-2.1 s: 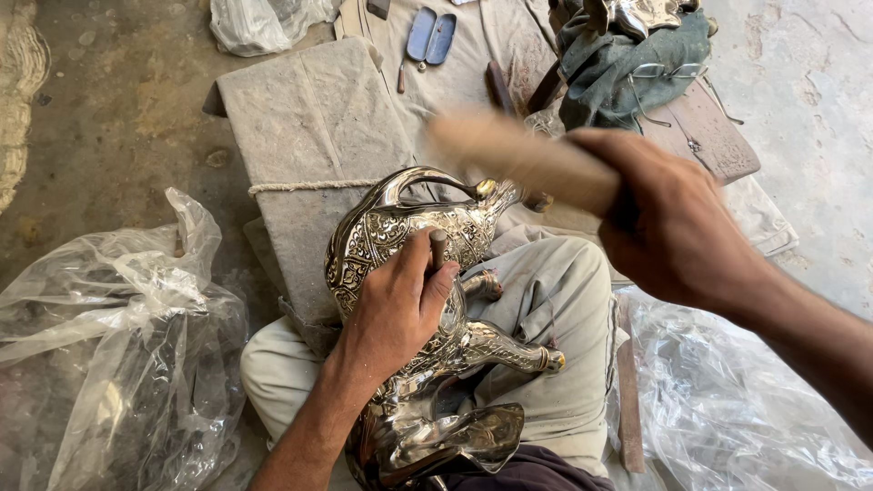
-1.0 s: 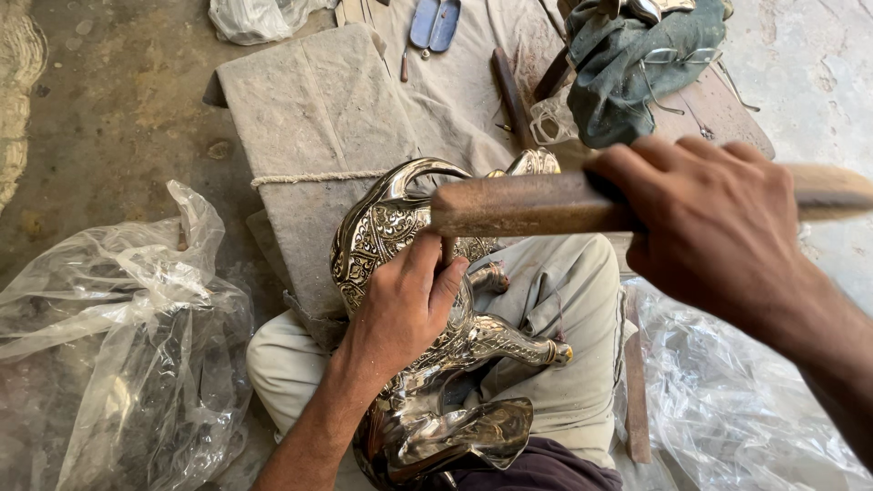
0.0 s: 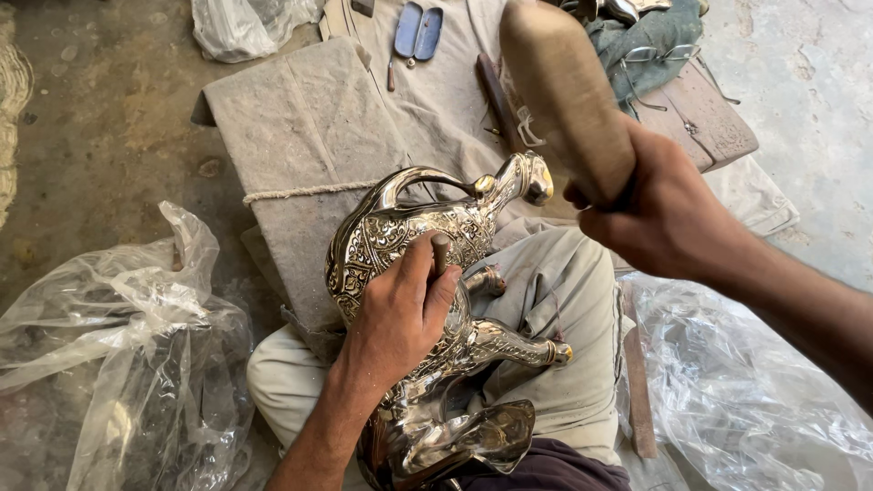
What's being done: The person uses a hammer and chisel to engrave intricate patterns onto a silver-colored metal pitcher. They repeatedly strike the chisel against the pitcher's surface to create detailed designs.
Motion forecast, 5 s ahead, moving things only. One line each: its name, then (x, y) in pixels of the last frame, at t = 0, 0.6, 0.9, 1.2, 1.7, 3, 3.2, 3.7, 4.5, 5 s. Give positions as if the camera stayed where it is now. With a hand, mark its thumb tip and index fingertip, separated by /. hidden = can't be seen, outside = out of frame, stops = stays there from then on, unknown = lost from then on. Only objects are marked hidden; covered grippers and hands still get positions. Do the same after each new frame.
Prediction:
wooden striking stick: (580, 130) (595, 198) (625, 204) (624, 206) (579, 154) (617, 140) (597, 141) (611, 134) (614, 277) (606, 277)
small metal chisel: (441, 255) (442, 262) (431, 266) (445, 279) (445, 272) (454, 265) (454, 265) (453, 266) (239, 396) (240, 363)
left hand: (457, 271)/(445, 240) (459, 276)/(450, 247) (453, 275)/(440, 250) (463, 285)/(449, 261) (457, 288)/(446, 261) (465, 283)/(453, 245) (467, 282)/(454, 244) (464, 285)/(452, 245) (239, 385)/(243, 382) (252, 363)/(255, 354)
right hand: (579, 209)/(568, 163) (598, 201)/(575, 181) (618, 203)/(606, 184) (604, 196)/(597, 183) (593, 217)/(582, 179) (583, 225)/(577, 207) (590, 224)/(584, 182) (592, 224)/(588, 200) (582, 285)/(589, 287) (578, 289)/(587, 290)

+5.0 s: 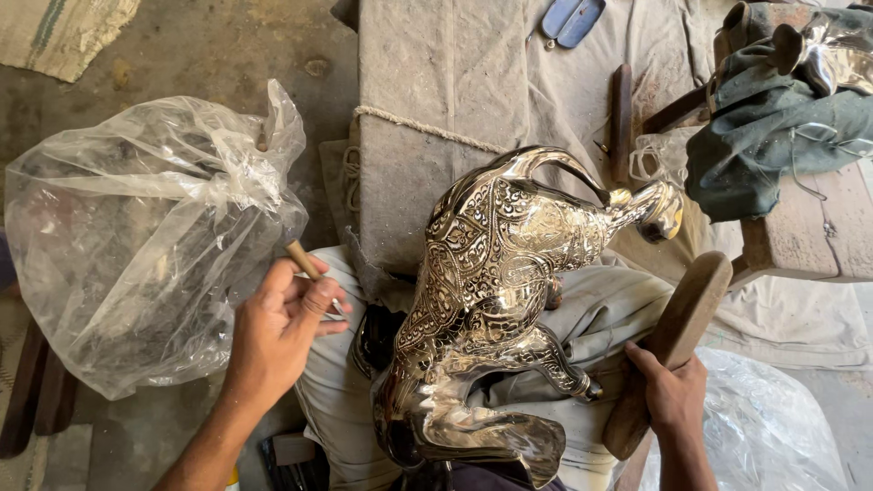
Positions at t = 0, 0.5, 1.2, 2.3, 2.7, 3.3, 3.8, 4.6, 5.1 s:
wooden striking stick: (668, 352) (667, 357) (691, 337) (724, 249) (728, 231) (692, 187) (694, 182) (761, 240) (731, 241)
small metal chisel: (315, 277) (379, 278) (501, 288) (498, 273) (499, 270) (500, 270) (500, 270) (492, 287) (495, 279)
left hand: (328, 282)/(328, 274) (403, 294)/(389, 269) (529, 293)/(512, 274) (525, 287)/(511, 260) (526, 284)/(513, 260) (524, 283)/(512, 262) (526, 283)/(513, 264) (522, 294)/(503, 277) (520, 289)/(508, 273)
right hand: (635, 349)/(640, 355) (633, 353)/(638, 356) (647, 355)/(697, 312) (755, 268)/(738, 194) (746, 244)/(738, 178) (733, 241)/(728, 156) (730, 237)/(727, 162) (750, 231)/(706, 197) (719, 237)/(694, 188)

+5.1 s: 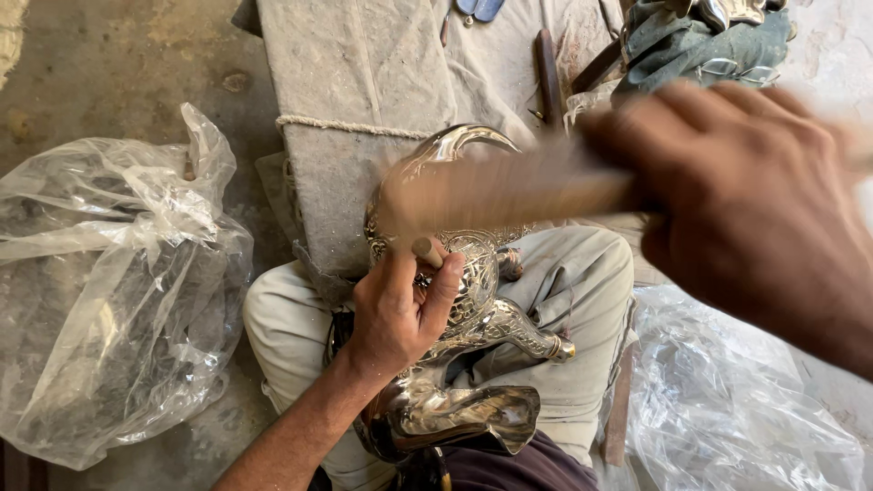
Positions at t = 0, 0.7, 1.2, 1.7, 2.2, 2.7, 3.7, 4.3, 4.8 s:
wooden striking stick: (634, 175) (664, 141) (593, 145) (546, 118) (547, 97) (598, 138) (497, 119) (552, 164) (624, 206)
small metal chisel: (430, 254) (417, 252) (415, 252) (406, 246) (405, 246) (397, 252) (406, 261) (406, 266) (369, 255)
left hand: (455, 259)/(441, 246) (442, 260)/(423, 242) (436, 258)/(426, 242) (431, 254)/(413, 252) (427, 255)/(415, 237) (423, 252)/(415, 245) (427, 267)/(414, 259) (426, 269)/(418, 241) (387, 247)/(385, 240)
right hand: (624, 173)/(593, 129) (665, 137)/(617, 105) (609, 149)/(554, 108) (583, 155)/(541, 82) (570, 138)/(536, 82) (616, 147)/(575, 101) (522, 152)/(492, 87) (573, 161)/(526, 116) (641, 207)/(611, 169)

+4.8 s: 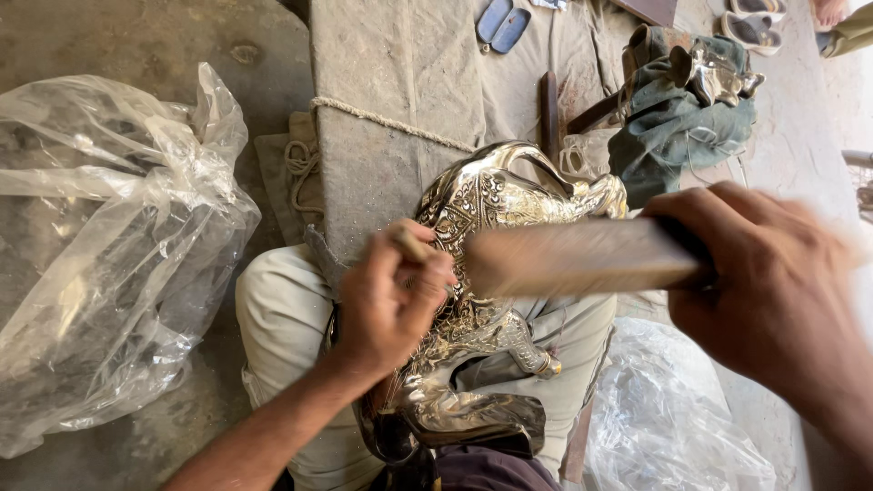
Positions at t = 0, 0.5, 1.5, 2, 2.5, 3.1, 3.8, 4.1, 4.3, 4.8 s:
wooden striking stick: (662, 255) (566, 349) (557, 273) (569, 302) (619, 346) (590, 295) (636, 304) (602, 292) (601, 293) (649, 288)
small metal chisel: (420, 255) (287, 377) (276, 405) (340, 241) (547, 220) (548, 231) (545, 227) (544, 230) (543, 230) (545, 221)
engraved metal elephant figure (pitcher): (461, 293) (461, 271) (428, 247) (435, 248) (442, 241) stops
left hand: (443, 250)/(437, 243) (311, 389)/(297, 355) (294, 399)/(282, 386) (373, 256)/(346, 226) (546, 228)/(567, 206) (523, 229)/(549, 216) (518, 226)/(545, 213) (522, 229)/(548, 211) (522, 226)/(543, 215) (522, 223)/(560, 202)
right hand: (675, 259)/(658, 220) (553, 377)/(539, 330) (546, 311)/(555, 280) (555, 327)/(567, 291) (583, 379)/(602, 345) (589, 343)/(619, 300) (584, 341)/(620, 300) (594, 338)/(626, 293) stops

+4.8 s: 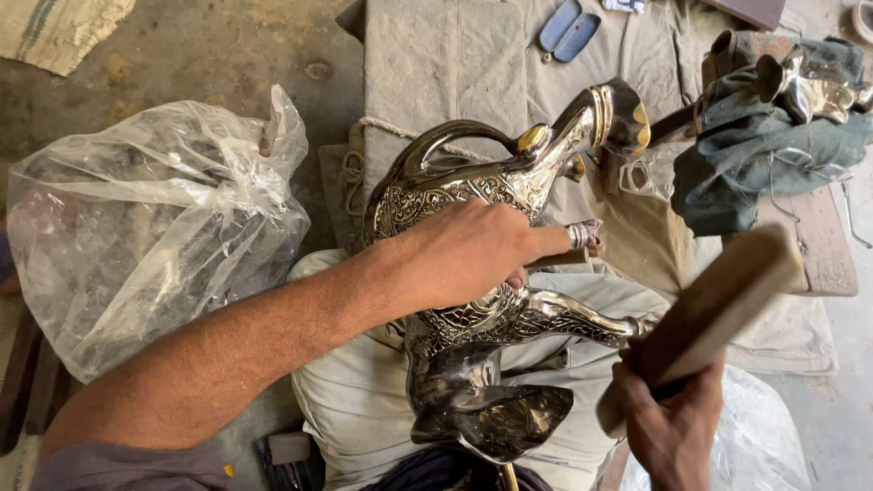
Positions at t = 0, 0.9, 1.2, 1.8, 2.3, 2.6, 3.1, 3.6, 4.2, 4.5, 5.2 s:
wooden striking stick: (696, 327) (640, 315) (706, 310) (682, 302) (660, 292) (655, 297) (690, 294) (694, 279) (721, 244) (683, 286) (687, 276)
small metal chisel: (552, 259) (543, 260) (530, 254) (535, 244) (539, 255) (535, 255) (530, 251) (529, 247) (525, 246) (518, 252) (513, 255)
left hand: (528, 261)/(570, 239) (520, 264)/(542, 244) (506, 260)/(530, 245) (515, 260)/(547, 225) (519, 255)/(538, 240) (510, 257)/(542, 241) (502, 257)/(542, 231) (505, 256)/(538, 232) (495, 253)/(532, 233) (503, 271)/(530, 236) (505, 281)/(518, 244)
right hand: (627, 373)/(669, 327) (639, 364)/(679, 312) (643, 359)/(684, 312) (658, 351)/(694, 309) (648, 357)/(679, 305) (642, 357)/(667, 306) (638, 348)/(676, 305) (641, 341)/(669, 296) (678, 316)/(712, 264) (691, 315)/(714, 252) (719, 302)/(726, 238)

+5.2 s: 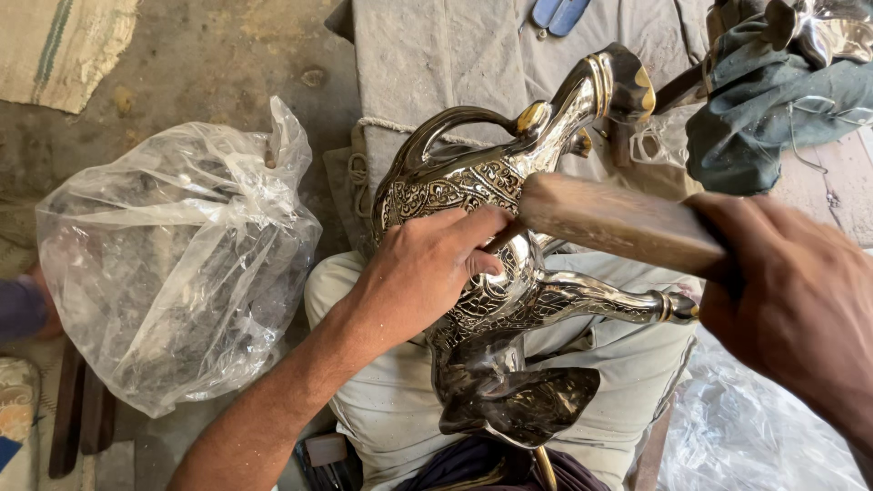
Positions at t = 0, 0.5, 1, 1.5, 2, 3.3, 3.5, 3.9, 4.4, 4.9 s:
wooden striking stick: (682, 239) (673, 206) (673, 198) (682, 250) (754, 262) (792, 198) (776, 190) (743, 184) (688, 173) (745, 130)
small metal chisel: (502, 237) (496, 235) (493, 230) (493, 239) (519, 250) (527, 236) (529, 234) (521, 230) (515, 225) (492, 226)
left hand: (498, 264)/(505, 226) (498, 263)/(500, 225) (499, 259)/(492, 224) (498, 257)/(507, 221) (504, 246)/(548, 227) (510, 240)/(529, 218) (505, 243)/(524, 222) (498, 238)/(521, 212) (484, 229)/(512, 214) (483, 237)/(495, 213)
right hand: (717, 261)/(717, 195) (716, 255)/(705, 200) (709, 256)/(707, 184) (703, 269)/(714, 210) (655, 310)/(683, 283) (690, 268)/(725, 216) (690, 262)/(712, 227) (690, 241)/(709, 195) (686, 197)/(706, 166) (696, 206)/(699, 182)

